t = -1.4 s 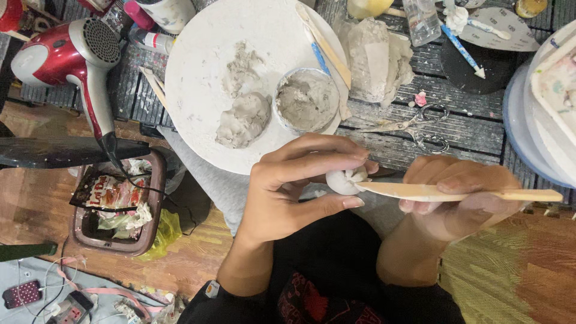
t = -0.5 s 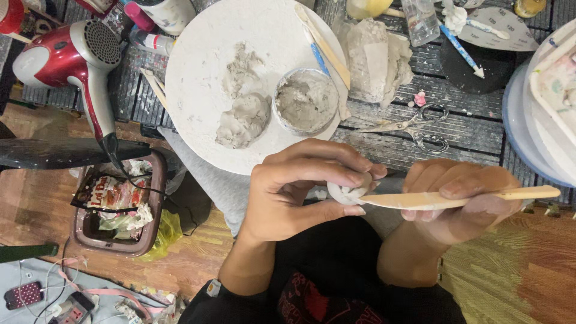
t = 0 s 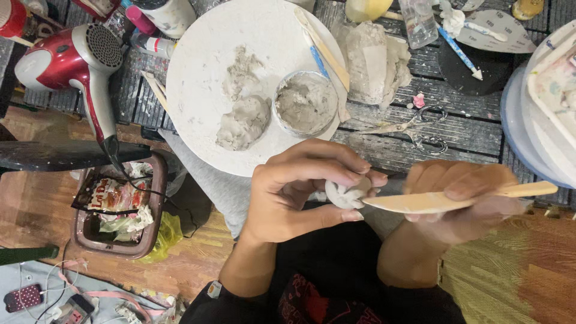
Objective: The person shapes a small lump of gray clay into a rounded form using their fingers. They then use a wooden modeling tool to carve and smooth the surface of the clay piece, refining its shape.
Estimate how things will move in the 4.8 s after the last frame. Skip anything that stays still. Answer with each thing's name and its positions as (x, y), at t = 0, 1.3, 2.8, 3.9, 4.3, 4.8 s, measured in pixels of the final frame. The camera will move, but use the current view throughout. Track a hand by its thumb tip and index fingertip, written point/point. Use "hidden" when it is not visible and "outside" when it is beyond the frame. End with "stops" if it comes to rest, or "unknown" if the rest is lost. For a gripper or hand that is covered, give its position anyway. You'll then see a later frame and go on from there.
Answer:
small rounded gray clay piece: (347, 193) (334, 154) (341, 73) (340, 107) (339, 108) (342, 119)
wooden modeling knife: (460, 198) (421, 162) (473, 145) (430, 173) (429, 173) (447, 197)
left hand: (356, 219)/(351, 184) (343, 180)/(338, 147) (338, 88)/(342, 50) (333, 130)/(336, 94) (331, 133)/(336, 95) (336, 143)/(339, 106)
right hand: (521, 211)/(456, 196) (447, 162)/(437, 156) (461, 150)/(455, 124) (433, 184)/(435, 156) (428, 184)/(432, 154) (438, 200)/(444, 166)

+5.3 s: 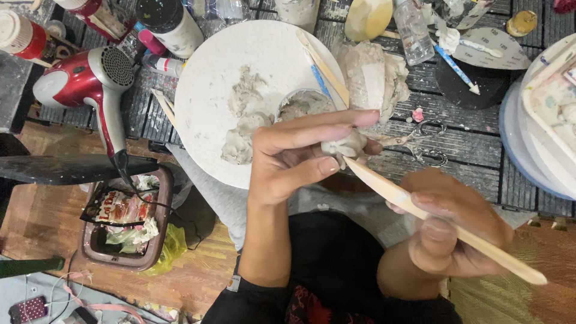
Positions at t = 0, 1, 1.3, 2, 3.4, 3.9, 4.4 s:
small rounded gray clay piece: (344, 145) (348, 160) (350, 158) (347, 164) (353, 157) (351, 132) (346, 124)
wooden modeling knife: (444, 221) (449, 248) (444, 247) (461, 253) (459, 195) (460, 179) (417, 190)
left hand: (335, 162)/(343, 136) (347, 175)/(353, 146) (348, 177)/(357, 149) (342, 181)/(348, 156) (353, 180)/(353, 137) (343, 140)/(351, 107) (342, 139)/(348, 104)
right hand: (435, 233)/(429, 197) (432, 250)/(436, 224) (435, 247)/(437, 219) (444, 258)/(446, 227) (478, 200)/(461, 185) (475, 186)/(464, 166) (413, 190)/(414, 163)

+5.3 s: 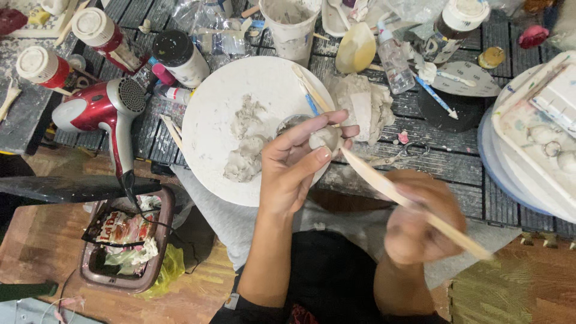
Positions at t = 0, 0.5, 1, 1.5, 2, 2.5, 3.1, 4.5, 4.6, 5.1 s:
small rounded gray clay piece: (325, 140) (318, 141) (329, 128) (343, 140) (338, 157) (347, 155) (348, 169) (347, 179) (347, 183) (350, 184)
wooden modeling knife: (417, 205) hidden hidden hidden (444, 161) (449, 164) (457, 198) (455, 200) (452, 196) (455, 195)
left hand: (326, 151)/(327, 119) (321, 151)/(322, 118) (335, 143)/(335, 111) (352, 163)/(340, 108) (361, 174)/(352, 132) (355, 171)/(366, 132) (358, 190)/(368, 149) (360, 200)/(367, 163) (359, 203)/(368, 173) (361, 205)/(371, 174)
right hand: (425, 213)/(420, 186) outside outside outside (461, 161)/(445, 153) (446, 170)/(436, 161) (433, 200)/(440, 185) (426, 196)/(431, 187) (425, 193)/(429, 184) (444, 195)/(444, 189)

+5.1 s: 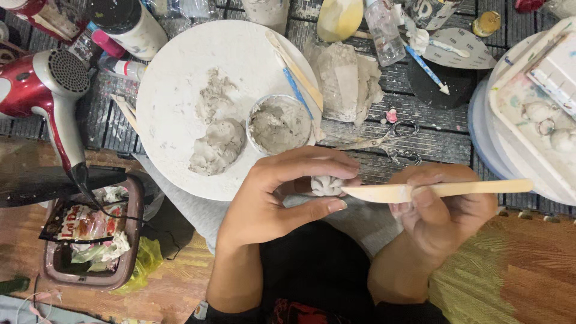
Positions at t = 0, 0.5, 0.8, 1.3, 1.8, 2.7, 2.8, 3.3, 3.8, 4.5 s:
wooden modeling knife: (436, 190) (427, 185) (425, 178) (424, 174) (418, 172) (418, 173) (421, 174) (415, 172) (420, 175) (425, 172)
left hand: (339, 208)/(350, 174) (340, 207)/(351, 176) (341, 211)/(353, 179) (338, 207)/(348, 176) (340, 207)/(351, 176) (338, 209)/(353, 174) (337, 209)/(352, 174) (337, 207)/(352, 176) (341, 206)/(356, 175) (319, 165)/(340, 168)
right hand: (425, 191)/(425, 184) (414, 186)/(413, 179) (422, 179)/(415, 175) (420, 175)/(412, 171) (414, 171)/(409, 167) (414, 170)/(410, 162) (417, 171)/(409, 168) (412, 169)/(406, 167) (415, 171)/(412, 172) (432, 174)/(426, 164)

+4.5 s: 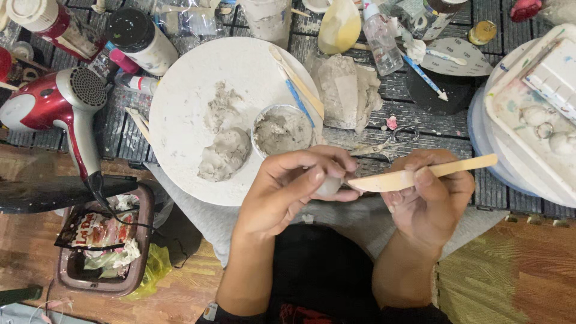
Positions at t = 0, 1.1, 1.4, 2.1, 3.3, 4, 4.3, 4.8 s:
small rounded gray clay piece: (328, 183) (317, 161) (310, 158) (314, 159) (314, 167) (318, 170) (321, 173) (326, 174)
wooden modeling knife: (422, 174) (373, 238) (359, 240) (364, 238) (364, 247) (384, 251) (376, 251) (448, 247)
left hand: (319, 167)/(339, 170) (297, 156)/(324, 147) (292, 163)/(309, 135) (299, 170)/(312, 120) (300, 180)/(318, 151) (302, 183)/(321, 155) (307, 188)/(325, 159) (324, 182)/(334, 142)
right hand: (429, 175)/(423, 166) (361, 225)/(370, 209) (351, 220)/(357, 208) (353, 230)/(360, 210) (359, 240)/(365, 220) (371, 242)/(373, 223) (368, 243)/(371, 222) (437, 252)/(434, 230)

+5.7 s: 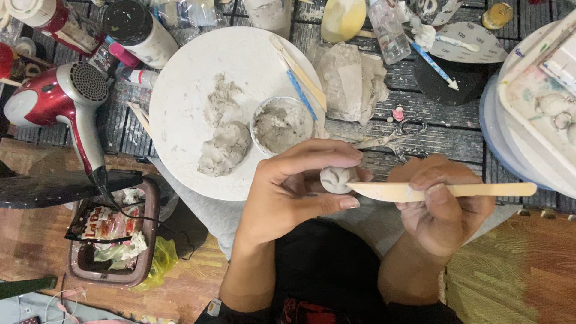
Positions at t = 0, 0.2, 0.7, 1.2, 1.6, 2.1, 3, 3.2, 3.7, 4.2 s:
small rounded gray clay piece: (339, 179) (339, 182) (219, 122) (183, 121) (193, 121) (203, 121) (268, 171) (267, 170) (267, 176) (269, 183)
wooden modeling knife: (441, 190) (443, 191) (393, 124) (302, 145) (290, 143) (305, 140) (380, 194) (381, 195) (374, 208) (363, 221)
left hand: (352, 203)/(356, 161) (350, 206)/(353, 164) (223, 141)/(206, 96) (186, 138)/(167, 95) (198, 137)/(178, 97) (208, 138)/(188, 97) (276, 193)/(265, 146) (274, 196)/(263, 152) (266, 201)/(269, 150) (267, 208)/(272, 154)
right hand: (441, 191)/(431, 182) (443, 191)/(432, 184) (376, 126)/(372, 110) (298, 149)/(282, 130) (285, 151)/(270, 130) (294, 144)/(289, 127) (394, 201)/(384, 189) (394, 201)/(386, 189) (383, 227)/(383, 205) (361, 228)/(362, 223)

